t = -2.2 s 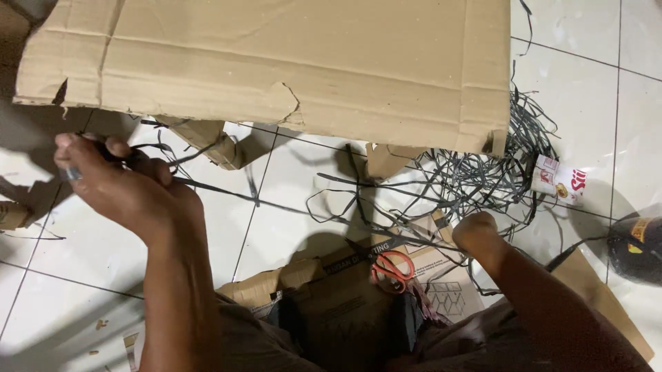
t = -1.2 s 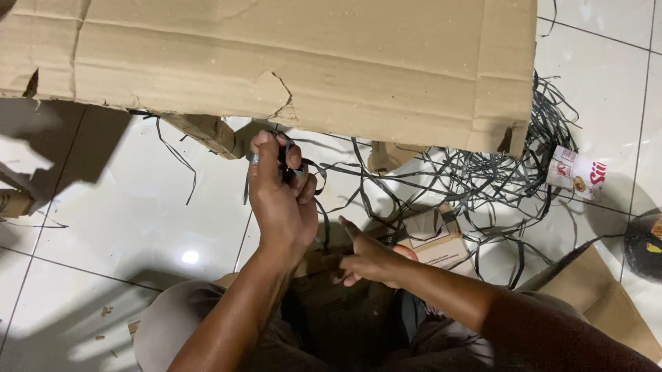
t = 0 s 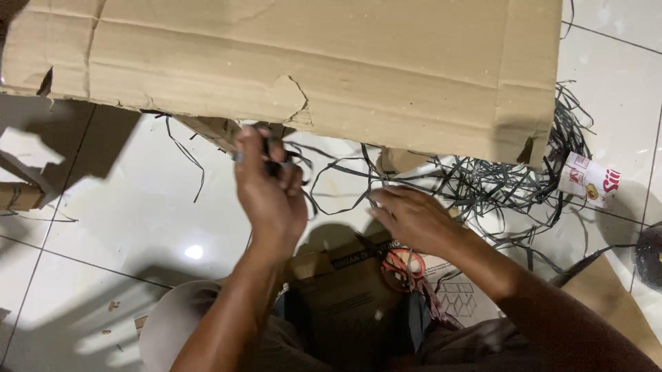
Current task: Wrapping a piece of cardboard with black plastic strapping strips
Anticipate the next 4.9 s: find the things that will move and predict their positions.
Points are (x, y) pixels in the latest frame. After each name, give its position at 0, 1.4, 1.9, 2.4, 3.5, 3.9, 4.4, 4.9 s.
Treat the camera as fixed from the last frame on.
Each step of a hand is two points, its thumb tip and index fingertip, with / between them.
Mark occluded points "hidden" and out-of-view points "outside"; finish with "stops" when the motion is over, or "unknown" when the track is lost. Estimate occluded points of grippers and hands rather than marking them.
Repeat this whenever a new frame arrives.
large brown cardboard sheet: (300, 43) (300, 43) (300, 43) (300, 43) outside outside outside (288, 4)
black plastic strapping strip: (308, 196) (338, 175) (361, 207) (358, 176) (348, 168) (331, 162) (331, 155) (312, 202)
left hand: (243, 130)/(260, 133) (327, 158)/(356, 199) (262, 140)/(298, 157) (303, 152)/(333, 168) (314, 126)/(282, 155) (232, 99)/(243, 144) (242, 101)/(250, 136) (186, 157)/(228, 152)
right hand: (376, 212)/(369, 202) (357, 243)/(361, 199) (422, 190)/(417, 195) (387, 199)/(384, 193) (368, 113)/(387, 83) (363, 124)/(381, 88) (371, 116)/(382, 87) (358, 182)/(360, 156)

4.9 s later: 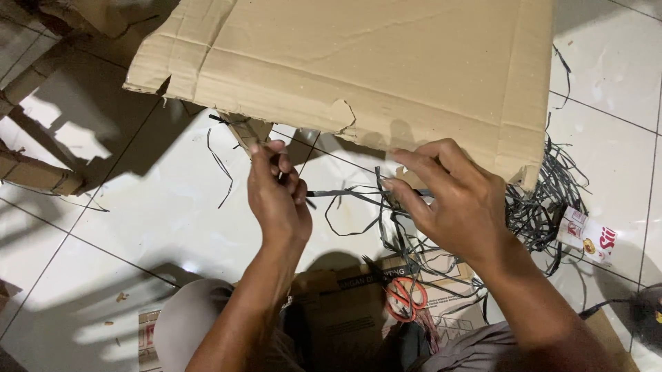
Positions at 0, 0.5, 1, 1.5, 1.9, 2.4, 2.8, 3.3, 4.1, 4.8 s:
large brown cardboard sheet: (357, 43) (355, 39) (358, 43) (360, 48) (354, 50) (351, 46) (359, 46) (350, 9) outside outside
black plastic strapping strip: (346, 192) (345, 177) (346, 183) (342, 169) (361, 150) (347, 164) (338, 159) (335, 127) (331, 131) (335, 138)
left hand: (252, 145)/(282, 148) (273, 114)/(264, 143) (271, 119)/(271, 133) (269, 115)/(274, 120) (267, 120)/(306, 114) (272, 116)/(271, 111) (276, 70)/(293, 75) (276, 64)/(272, 98) (285, 107)/(292, 117) (283, 104)/(291, 116)
right hand: (387, 177)/(392, 156) (405, 160)/(403, 107) (379, 161)/(399, 117) (368, 143)/(375, 76) (390, 115)/(375, 85) (390, 113)/(375, 86) (389, 117)/(377, 87) (376, 113)/(369, 81) (389, 95)/(381, 80) (387, 102)/(374, 78)

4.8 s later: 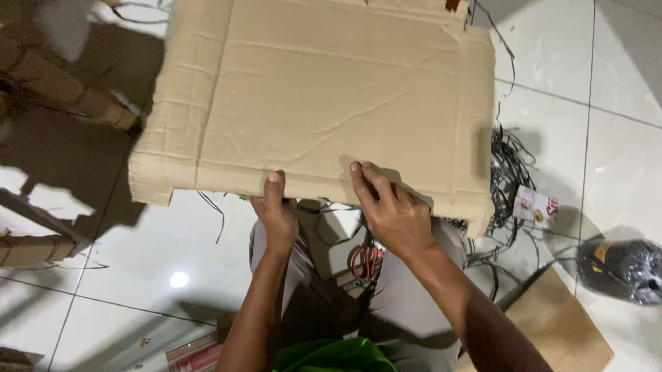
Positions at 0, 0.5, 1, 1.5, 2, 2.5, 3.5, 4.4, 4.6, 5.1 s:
large brown cardboard sheet: (326, 103) (330, 100) (334, 100) (340, 105) (338, 104) (339, 101) (330, 104) (328, 99) stops
black plastic strapping strip: (326, 208) (321, 211) (324, 217) (285, 218) (115, 159) (151, 152) (190, 160) (207, 156) (210, 156) (214, 160)
left hand: (273, 175)/(280, 179) (275, 167)/(284, 172) (277, 189)/(277, 183) (196, 212)/(209, 211) (95, 128)/(97, 132) (244, 149)/(255, 138) (329, 145)/(335, 142) (348, 205)/(365, 174) stops
right hand: (366, 185)/(354, 168) (370, 184)/(358, 167) (369, 186)/(356, 169) (376, 188)/(362, 170) (368, 189)/(352, 167) (371, 186)/(357, 167) (358, 201)/(355, 173) (469, 216)/(464, 215) (500, 181)/(494, 188) (420, 168)/(409, 160)

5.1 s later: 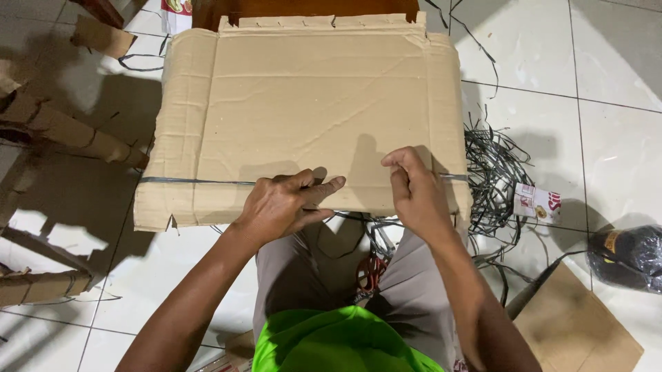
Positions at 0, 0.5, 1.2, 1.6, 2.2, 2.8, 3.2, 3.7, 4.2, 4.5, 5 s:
black plastic strapping strip: (202, 181) (204, 181) (188, 183) (186, 183) (186, 181) (209, 177) (236, 173) (254, 171) (266, 169) stops
left hand: (332, 213)/(344, 183) (332, 213)/(341, 183) (308, 152)/(320, 147) (300, 144)/(312, 139) (303, 138)/(316, 138) (341, 136)/(353, 134) (390, 122)/(401, 119) (458, 120)/(474, 116) (496, 119)/(509, 117) (508, 123)/(523, 127) (483, 121)/(496, 103)
right hand: (395, 171)/(384, 164) (363, 180)/(356, 176) (339, 191)/(329, 182) (330, 182)/(332, 182) (325, 184)/(331, 189) (368, 172)/(362, 174) (406, 162)/(404, 163) (440, 167)/(437, 167) (438, 172)/(440, 185) (429, 167)/(430, 189) (428, 163)/(425, 172)

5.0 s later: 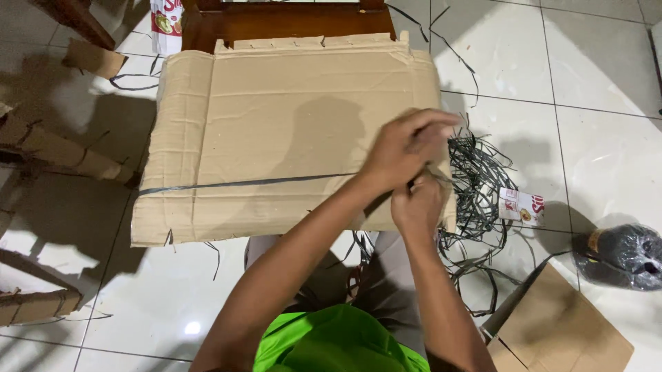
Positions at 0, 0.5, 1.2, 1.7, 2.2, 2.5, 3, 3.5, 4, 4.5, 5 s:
large brown cardboard sheet: (294, 138) (315, 134) (304, 135) (285, 138) stops
black plastic strapping strip: (253, 182) (263, 186) (250, 189) (228, 187) (240, 185) (239, 185) (254, 186) (260, 191) stops
left hand: (447, 134)/(457, 118) (187, 131)/(150, 131) (153, 121)/(148, 134) (383, 149)/(374, 161) (354, 182)/(346, 185) (355, 184)/(346, 191) (404, 186)/(397, 194) (440, 185)/(430, 191) (436, 174)/(442, 174) (438, 176)/(437, 176) (429, 181)/(431, 179)
right hand: (405, 174)/(403, 182) (399, 162)/(394, 173) (366, 167)/(366, 180) (386, 168)/(380, 188) (380, 173)/(375, 183) (460, 167)/(445, 166) (434, 180)/(435, 168) (440, 179)/(437, 172) (472, 177)/(444, 190) (461, 178)/(450, 169) (451, 158)/(435, 168)

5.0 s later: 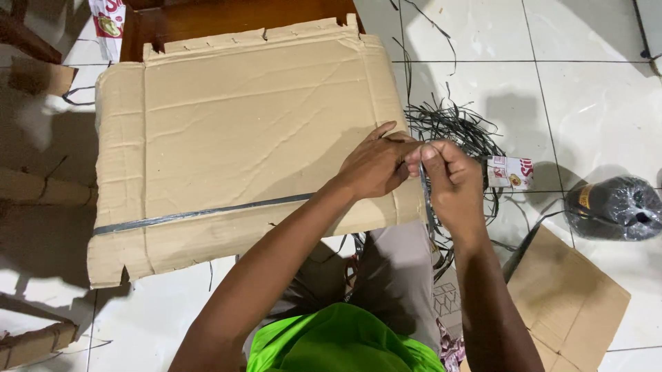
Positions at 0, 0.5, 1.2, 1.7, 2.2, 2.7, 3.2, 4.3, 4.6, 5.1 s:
left hand: (410, 169)/(412, 167) (419, 171)/(424, 169) (423, 157)/(419, 163) (419, 152)/(414, 160) (408, 179)/(422, 148) (417, 184)/(419, 162) (412, 171)/(411, 161) (425, 154)/(415, 171) (412, 132)/(410, 152) (406, 119)/(399, 144)
right hand: (429, 145)/(413, 158) (438, 138)/(426, 137) (430, 171)/(433, 169) (416, 171)/(418, 167) (415, 176)/(417, 177) (423, 166)/(424, 168) (423, 157)/(424, 166) (421, 158)/(425, 168) (426, 159)/(428, 176) (458, 164)/(452, 174)

